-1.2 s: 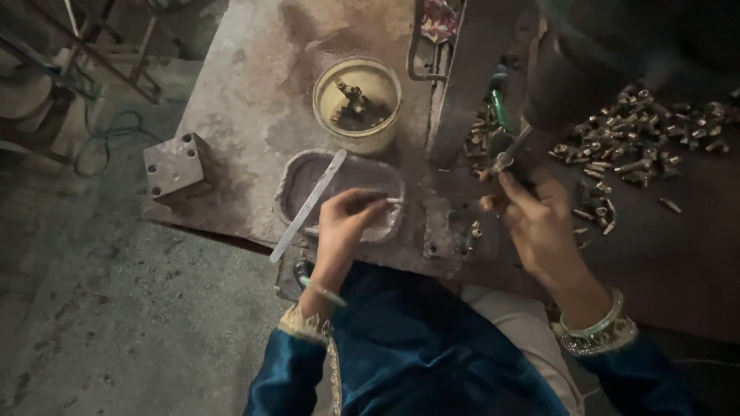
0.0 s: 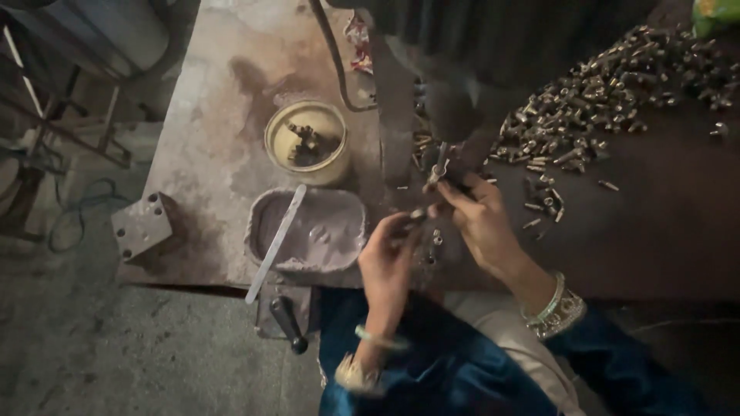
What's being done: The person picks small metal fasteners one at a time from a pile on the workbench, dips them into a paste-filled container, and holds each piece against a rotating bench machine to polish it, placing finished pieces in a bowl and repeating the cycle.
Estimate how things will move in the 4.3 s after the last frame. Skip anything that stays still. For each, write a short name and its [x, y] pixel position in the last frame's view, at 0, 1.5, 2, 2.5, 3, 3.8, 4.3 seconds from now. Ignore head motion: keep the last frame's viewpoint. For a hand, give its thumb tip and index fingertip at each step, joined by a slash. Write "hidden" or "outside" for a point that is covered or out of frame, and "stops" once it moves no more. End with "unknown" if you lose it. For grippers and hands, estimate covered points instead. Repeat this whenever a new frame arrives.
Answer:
metal valve fitting with flange: [438, 171] [439, 193] [435, 173] [435, 169] [429, 174] [434, 170] [437, 177]
left hand: [417, 237]/[415, 220] [440, 209]/[428, 183] [481, 246]/[488, 230] [466, 198]/[448, 193] [454, 262]/[466, 234] [481, 297]/[485, 287] [347, 241]/[347, 232]
right hand: [444, 185]/[434, 176] [445, 214]/[437, 199] [438, 189]/[431, 179] [439, 184]/[434, 169] [440, 183]/[420, 176] [439, 191]/[430, 181] [438, 193]/[428, 183]

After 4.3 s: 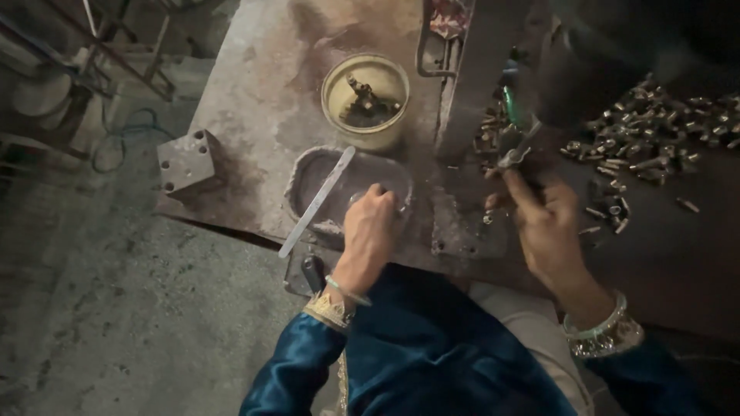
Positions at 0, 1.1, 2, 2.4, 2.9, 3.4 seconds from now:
metal valve fitting with flange: [511, 158] [499, 162] [492, 194] [490, 205] [481, 214] [511, 173]
left hand: [393, 210]/[394, 201] [465, 234]/[465, 216] [490, 185]/[475, 137] [458, 217]/[464, 195] [445, 205]/[448, 185] [491, 187]/[475, 153]
right hand: [509, 175]/[499, 163] [503, 173]/[493, 167] [508, 185]/[496, 173] [501, 223]/[494, 210] [493, 230]/[502, 208] [511, 185]/[503, 172]

